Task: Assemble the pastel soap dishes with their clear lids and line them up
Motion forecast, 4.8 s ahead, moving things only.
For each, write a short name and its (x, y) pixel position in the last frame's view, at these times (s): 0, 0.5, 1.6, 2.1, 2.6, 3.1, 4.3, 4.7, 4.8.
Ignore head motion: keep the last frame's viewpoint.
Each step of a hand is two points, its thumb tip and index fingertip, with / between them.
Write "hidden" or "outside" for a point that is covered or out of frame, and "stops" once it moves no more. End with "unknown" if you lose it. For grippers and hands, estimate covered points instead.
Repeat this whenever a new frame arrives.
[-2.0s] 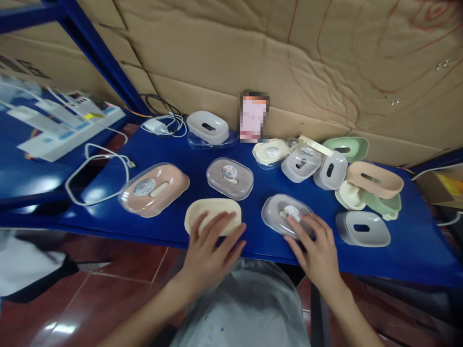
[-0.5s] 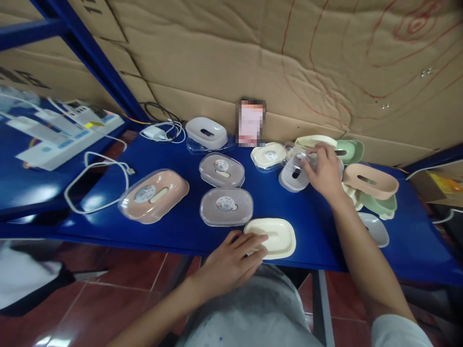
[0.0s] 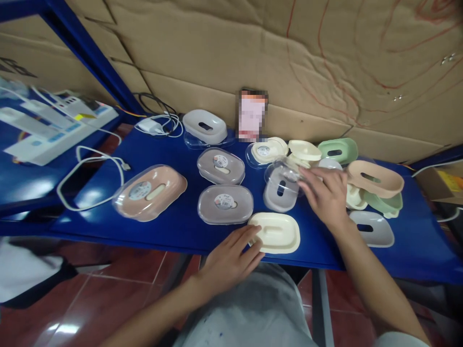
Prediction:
gray slotted soap dish: (281, 190) (279, 192) (275, 230) (274, 232) (273, 232) (276, 232) (240, 228) (245, 226) (246, 225)
clear lid with sticker: (295, 170) (303, 178) (303, 178) (295, 197) (274, 229) (277, 228) (241, 223) (245, 222) (247, 222)
left hand: (259, 252)/(261, 244) (259, 253)/(261, 246) (259, 247)/(260, 237) (259, 250)/(257, 243) (261, 250)/(262, 223) (261, 249)/(265, 225) (200, 152)/(192, 130) (203, 149)/(189, 119) (203, 148)/(189, 118)
right hand: (302, 183)/(299, 168) (285, 216)/(277, 206) (285, 253)/(274, 233) (304, 217)/(302, 198) (284, 251)/(275, 240) (290, 251)/(284, 236) (254, 243)/(245, 225) stops

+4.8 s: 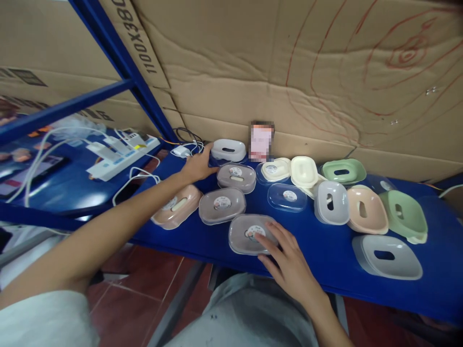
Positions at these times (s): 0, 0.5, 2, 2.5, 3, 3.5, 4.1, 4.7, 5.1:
gray slotted soap dish: (253, 235) (254, 235) (264, 214) stops
clear lid with sticker: (254, 232) (255, 232) (265, 212) stops
clear lid with sticker: (221, 161) (208, 157) (233, 209) (270, 223) (285, 221) (310, 247) (335, 235) (307, 230) (307, 230)
cream soap dish tray: (304, 172) (304, 172) (304, 172) (308, 169) (303, 254) (306, 251) (310, 240) (291, 275) (283, 260)
gray slotted soap dish: (331, 202) (331, 202) (331, 202) (331, 202) (331, 202) (331, 202) (331, 202) (334, 202) (321, 231)
left hand: (220, 168)/(211, 144) (207, 163)/(200, 153) (222, 224)/(216, 210) (264, 243)/(262, 228) (272, 248)/(264, 229) (298, 271)/(292, 246) (293, 270)/(304, 252) (267, 285)/(278, 288) (266, 275)/(276, 268)
right hand: (263, 255)/(255, 236) (264, 255)/(256, 235) (329, 221)/(322, 208) (307, 184)/(308, 181) (327, 290)/(321, 278) (324, 280)/(324, 258) (342, 261)/(348, 243) (328, 223)/(332, 210) (340, 268)/(331, 255)

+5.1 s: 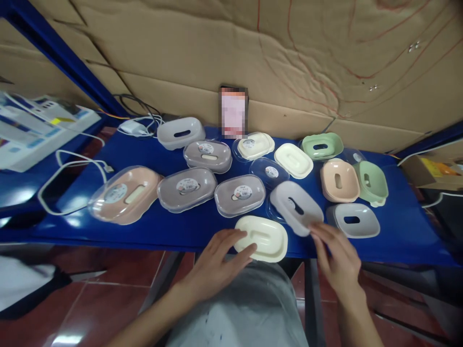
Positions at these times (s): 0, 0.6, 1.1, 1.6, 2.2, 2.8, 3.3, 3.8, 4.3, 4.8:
clear lid with sticker: (276, 208) (276, 208) (276, 208) (269, 227) (254, 238) (256, 235) (240, 228) (238, 205) (224, 204) (224, 204)
gray slotted soap dish: (297, 207) (262, 237) (262, 236) (260, 237) (259, 239) (259, 235) (241, 228) (238, 207) (226, 207) (226, 207)
gray slotted soap dish: (181, 133) (181, 133) (181, 133) (181, 133) (181, 133) (181, 133) (179, 130) (204, 212) (261, 249) (278, 233)
cream soap dish tray: (294, 160) (294, 160) (294, 160) (294, 160) (294, 160) (294, 160) (294, 160) (294, 160) (299, 164) (282, 264)
left hand: (245, 254)/(254, 247) (247, 256)/(253, 240) (248, 253)/(254, 238) (247, 254)/(247, 224) (247, 259)/(246, 218) (173, 163)/(175, 147) (168, 147)/(165, 138) (186, 241)/(191, 233) (237, 269)/(248, 262) (260, 254)/(271, 245)
right hand: (315, 237)/(307, 228) (278, 262)/(271, 252) (279, 260)/(274, 246) (290, 245)/(291, 226) (276, 255)/(269, 238) (270, 253)/(269, 234) (252, 247)/(248, 227) (248, 221)/(243, 198) (303, 181)/(300, 175) (321, 252)/(318, 238)

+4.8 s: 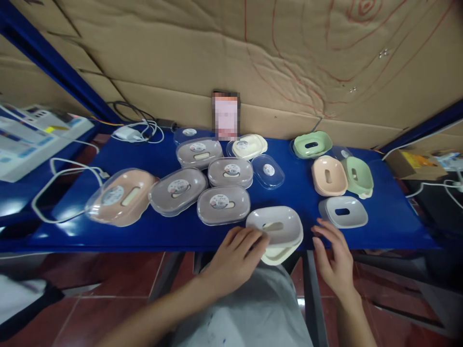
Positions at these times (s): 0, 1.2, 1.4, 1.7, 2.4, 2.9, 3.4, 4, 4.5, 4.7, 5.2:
pink soap dish with clear lid: (122, 198) (122, 198) (122, 198) (122, 198) (122, 198) (122, 198) (122, 198) (122, 198) (122, 198) (122, 198) (106, 193)
gray soap dish with clear lid: (177, 192) (177, 192) (177, 192) (177, 192) (177, 192) (177, 192) (177, 192) (177, 192) (169, 175) (165, 171) (149, 158)
clear lid with sticker: (222, 203) (222, 203) (222, 203) (222, 203) (222, 203) (222, 203) (222, 203) (223, 202) (209, 188) (187, 156) (187, 156)
gray slotted soap dish: (224, 206) (224, 206) (224, 206) (224, 206) (224, 206) (224, 206) (224, 206) (225, 205) (212, 192) (188, 161) (188, 161)
gray slotted soap dish: (274, 227) (275, 218) (276, 221) (276, 218) (277, 208) (277, 210) (280, 212) (277, 209) (262, 215) (249, 213) (220, 199)
cream soap dish tray: (279, 254) (277, 235) hidden hidden hidden hidden hidden hidden hidden hidden hidden
clear lid with sticker: (192, 135) (192, 135) (192, 135) (192, 135) (191, 134) (185, 123) (277, 208) (277, 205) (262, 211) (249, 210) (221, 195)
left hand: (258, 248)/(268, 239) (267, 242)/(269, 230) (266, 242)/(267, 232) (261, 241)/(266, 232) (189, 147)/(192, 133) (177, 132)/(176, 121) (261, 225)/(272, 215) (223, 219)/(225, 201) (204, 203)/(199, 178) (181, 193)/(176, 173) (126, 191)/(108, 174)
right hand: (315, 243)/(311, 229) (291, 235)/(283, 229) (289, 240)/(283, 233) (285, 238)/(277, 230) (285, 230)/(279, 217) (285, 232)/(282, 216) (286, 231)/(287, 211) (284, 229)/(286, 208) (273, 234)/(269, 212) (260, 233)/(254, 211) (225, 221)/(222, 195)

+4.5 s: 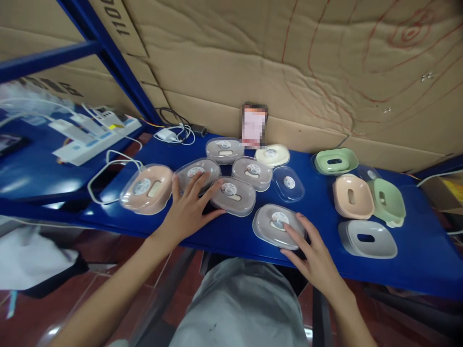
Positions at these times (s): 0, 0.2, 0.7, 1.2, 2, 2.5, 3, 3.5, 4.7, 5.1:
gray soap dish with clear lid: (197, 175) (194, 172) (183, 159) stops
clear lid with sticker: (231, 193) (215, 161) stops
gray slotted soap dish: (233, 197) (215, 166) stops
gray slotted soap dish: (279, 227) (267, 223) (240, 205) (207, 207) stops
clear lid with sticker: (279, 223) (267, 219) (241, 201) (207, 202) stops
clear lid with sticker: (289, 183) (289, 183) (289, 183) (289, 183) (283, 212) (279, 218) (268, 212) (266, 211) (263, 207) (252, 200)
gray slotted soap dish: (367, 239) (367, 239) (367, 239) (367, 239) (367, 239) (351, 239) (330, 226) (330, 226) (330, 226) (316, 227)
pink slotted soap dish: (353, 197) (353, 197) (353, 197) (353, 197) (353, 197) (353, 197) (348, 191) (306, 183) stops
cream soap dish tray: hidden hidden hidden hidden hidden hidden hidden (351, 195) (279, 230) (275, 230)
left hand: (223, 206)/(222, 182) (204, 194)/(203, 174) (161, 186)/(150, 169) (214, 221)/(215, 205) (247, 260)/(264, 253) (263, 237)/(269, 219) (255, 234)/(265, 223) (257, 234)/(263, 222) (252, 227)/(259, 211) (259, 242)/(264, 237)
right hand: (286, 248)/(286, 225) (274, 245)/(270, 221) (241, 226)/(241, 201) (258, 197)/(270, 173) (290, 232)/(284, 217) (324, 254)/(330, 233) (341, 208)/(337, 199) (345, 210)/(347, 205) (312, 250)/(304, 235) (305, 248)/(303, 236)

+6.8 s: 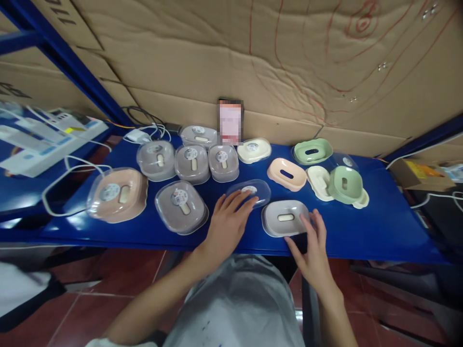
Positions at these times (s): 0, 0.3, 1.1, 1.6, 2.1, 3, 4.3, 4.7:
gray slotted soap dish: (182, 207) (182, 207) (182, 207) (172, 207) (159, 209) stops
clear lid with sticker: (181, 202) (181, 202) (181, 202) (171, 202) (160, 204) stops
clear lid with sticker: (249, 194) (271, 209) (270, 212) (243, 207) (201, 203) stops
gray slotted soap dish: (286, 218) (272, 215) (268, 216) (242, 209) (202, 206) stops
pink slotted soap dish: (287, 174) (287, 174) (287, 174) (287, 174) (281, 183) (274, 197) (268, 200) (263, 215)
cream soap dish tray: (320, 182) (320, 182) (320, 182) (320, 182) (320, 182) (275, 211) hidden hidden
green slotted soap dish: (347, 184) (347, 184) (347, 184) (347, 184) (347, 184) (347, 184) (340, 185) (277, 183)
left hand: (246, 210)/(259, 201) (267, 230)/(279, 223) (262, 230)/(272, 220) (184, 231)/(196, 220) (248, 249)/(264, 241) (253, 214)/(266, 205) (258, 214)/(261, 205) (252, 231)/(257, 218)
right hand: (290, 238)/(300, 216) (277, 235)/(280, 213) (279, 233)/(285, 215) (246, 240)/(247, 216) (288, 204)/(287, 188) (289, 222)/(287, 206) (321, 199)/(329, 184) (317, 195)/(321, 179)

